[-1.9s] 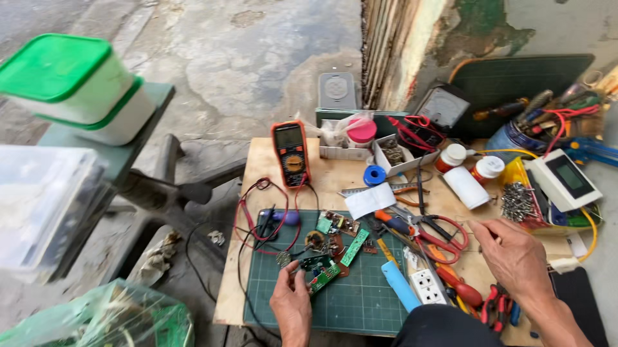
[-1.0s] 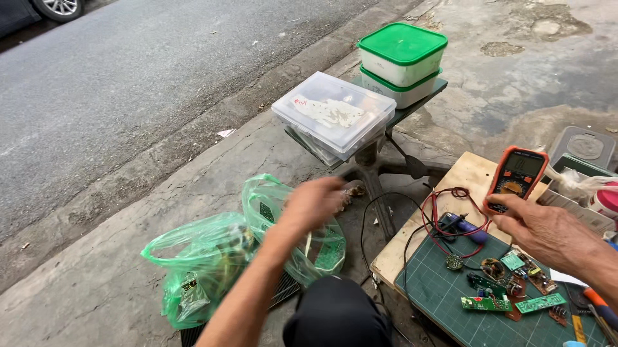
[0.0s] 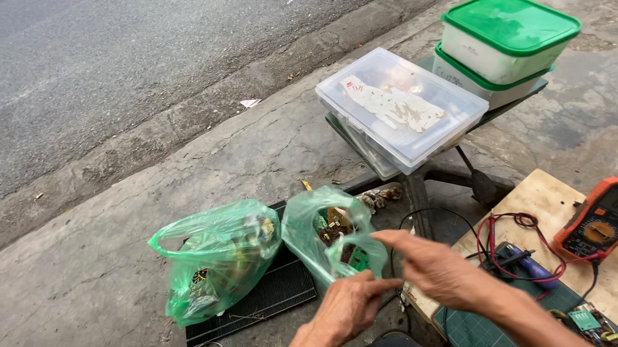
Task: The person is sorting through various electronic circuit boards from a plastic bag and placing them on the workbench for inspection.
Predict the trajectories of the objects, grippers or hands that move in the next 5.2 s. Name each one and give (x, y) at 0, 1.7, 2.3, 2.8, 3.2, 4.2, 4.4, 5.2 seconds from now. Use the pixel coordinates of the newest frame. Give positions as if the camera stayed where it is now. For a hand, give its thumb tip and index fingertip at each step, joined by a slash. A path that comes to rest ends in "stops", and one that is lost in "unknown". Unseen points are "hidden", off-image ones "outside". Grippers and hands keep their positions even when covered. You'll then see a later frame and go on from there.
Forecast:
open green plastic bag of circuit boards: (331, 236) (346, 253) (342, 256) (336, 256) (340, 255) (328, 254) (329, 255) (345, 246)
tan circuit board with black display: (337, 216) (330, 214) (312, 220) (300, 223) (322, 248) (357, 238) stops
dark green circuit board: hidden hidden (315, 241) (315, 241) (316, 245) (319, 253) (319, 253) (341, 240)
left hand: (378, 297)/(400, 284) (332, 210)/(323, 213) (287, 226)/(272, 214) (270, 240)/(255, 234) (298, 262)/(294, 254) (312, 275)/(293, 234) (282, 252)/(288, 240) (326, 256)/(324, 247)
right hand: (413, 265)/(372, 238) (420, 263)/(410, 261) (425, 266)/(426, 269) (424, 259)/(430, 263) (421, 266)/(422, 269) (396, 303)/(394, 303) (397, 298)/(395, 300) (408, 290)/(410, 293)

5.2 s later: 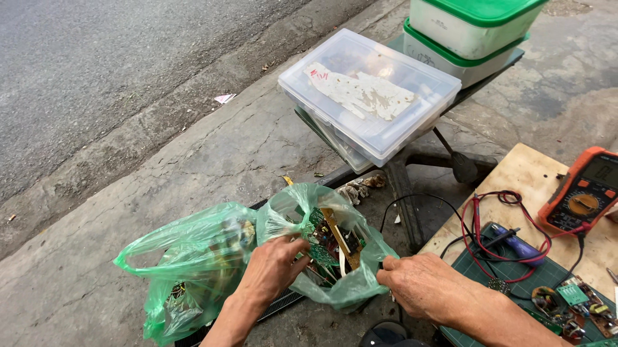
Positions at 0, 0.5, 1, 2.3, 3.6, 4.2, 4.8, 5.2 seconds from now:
open green plastic bag of circuit boards: (323, 249) (329, 264) (440, 214) stops
long white circuit board with green back: (301, 236) (320, 210) (361, 214) outside outside outside outside outside
left hand: (309, 258)/(306, 249) (285, 212)/(281, 209) (285, 215)/(293, 219) (565, 232)/(541, 177) (588, 234)/(572, 189) stops
right hand: (395, 286)/(397, 289) (402, 289)/(398, 289) (454, 205)/(434, 220) outside outside outside outside outside

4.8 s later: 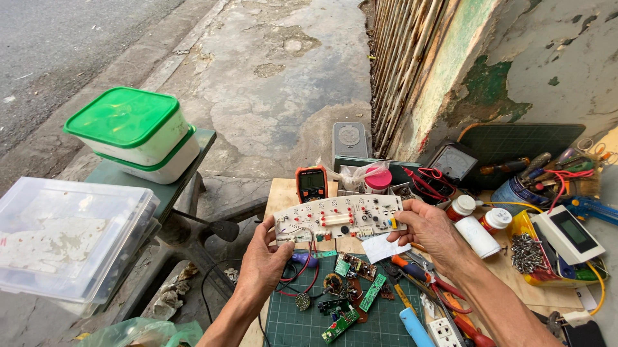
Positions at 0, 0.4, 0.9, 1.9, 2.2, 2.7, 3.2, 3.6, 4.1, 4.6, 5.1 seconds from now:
long white circuit board with green back: (339, 218) (339, 219) (346, 222) (337, 201) (335, 199) (332, 199) (331, 201) (333, 209) (345, 276) (344, 288) (365, 211)
left hand: (289, 244)/(275, 215) (289, 244)/(277, 216) (296, 233)/(285, 216) (328, 228)/(324, 212) (327, 229)/(319, 211) (327, 230)/(321, 211) (326, 231)/(319, 212) (328, 226)/(322, 219) (341, 247)/(346, 227) (347, 248)/(346, 250) (271, 226)/(268, 214)
right hand: (395, 215)/(392, 216) (395, 216)/(391, 215) (385, 215)/(378, 210) (370, 258)/(359, 242) (368, 258)/(355, 242) (365, 258)/(353, 242) (366, 260)/(354, 244) (367, 251)/(357, 236) (383, 215)/(376, 222) (373, 221)/(369, 230) (408, 202)/(408, 202)

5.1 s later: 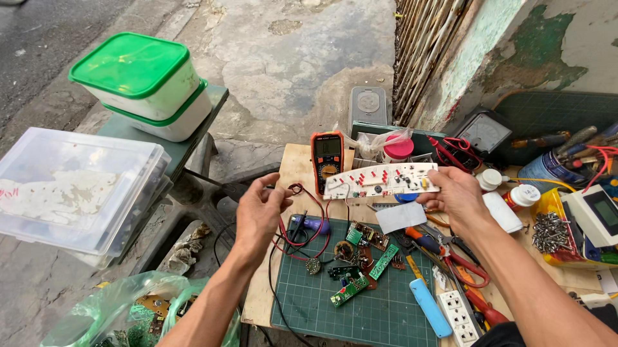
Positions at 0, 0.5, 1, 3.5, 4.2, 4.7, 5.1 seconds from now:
open green plastic bag of circuit boards: (154, 310) (154, 310) (154, 310) outside outside outside outside
long white circuit board with green back: (380, 180) (369, 196) (356, 201) stops
left hand: (284, 190)/(280, 177) (308, 211)/(310, 212) (305, 214)/(309, 218) outside outside (133, 346)/outside (106, 337)/(122, 330)
right hand: (430, 172)/(429, 172) (412, 183)/(414, 182) (423, 195)/(421, 188) outside outside outside outside

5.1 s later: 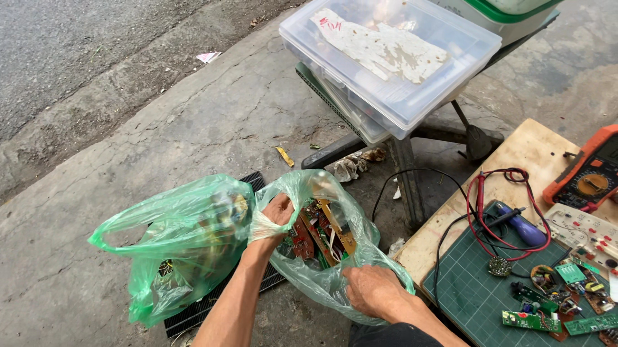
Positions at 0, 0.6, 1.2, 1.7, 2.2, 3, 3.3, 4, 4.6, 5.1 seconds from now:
open green plastic bag of circuit boards: (323, 246) (323, 243) (331, 232) (329, 234) (330, 236) (328, 235) (322, 229) (322, 240) stops
yellow LCD circuit board with ribbon cable: hidden hidden (357, 236) (357, 236) (357, 236) hidden hidden (360, 243) (321, 254) (332, 268)
tan circuit board with black display: (335, 227) (341, 226) (353, 191) (353, 193) (353, 200) (355, 204) (347, 200) (355, 214) (352, 217) (327, 217)
dark brown circuit board: hidden hidden (333, 225) (331, 221) (335, 234) (369, 261) (360, 267) (306, 235) stops
left hand: (298, 196)/(299, 197) (331, 205)/(326, 207) (322, 176)/(324, 178) (318, 250)/(324, 230) (316, 244)/(326, 229) (348, 279)/(357, 260) (373, 281)/(349, 255) (359, 265)/(349, 250) (312, 266)/(309, 263) (326, 285)/(321, 270)
right hand: (348, 289)/(347, 283) (368, 256)/(359, 241) (373, 220)/(373, 222) (382, 218)/(386, 230) (385, 226)/(387, 237) (375, 229)/(378, 220) (363, 224)/(363, 217) (381, 238)/(380, 230) (370, 242)/(377, 245) (359, 239)/(351, 236)

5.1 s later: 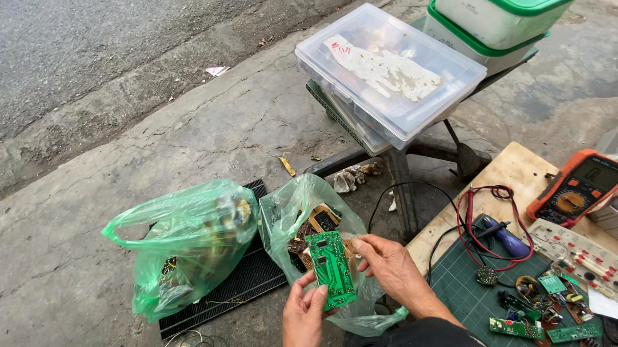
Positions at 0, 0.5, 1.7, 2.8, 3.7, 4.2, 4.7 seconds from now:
yellow LCD circuit board with ribbon cable: (331, 269) (347, 272) (360, 270) (380, 296) (374, 320) (366, 307) (351, 241)
left hand: (324, 287)/(320, 274) (330, 296)/(315, 266) (323, 283)/(323, 270) (339, 238)/(334, 223) (364, 283)/(348, 262) (324, 253)/(324, 244) (305, 250)/(289, 235)
right hand: (358, 241)/(350, 240) (376, 254)/(367, 233) (389, 257)/(379, 239) (382, 296)/(369, 279) (386, 307)/(374, 296) (383, 293)/(371, 286) (375, 242)/(367, 232)

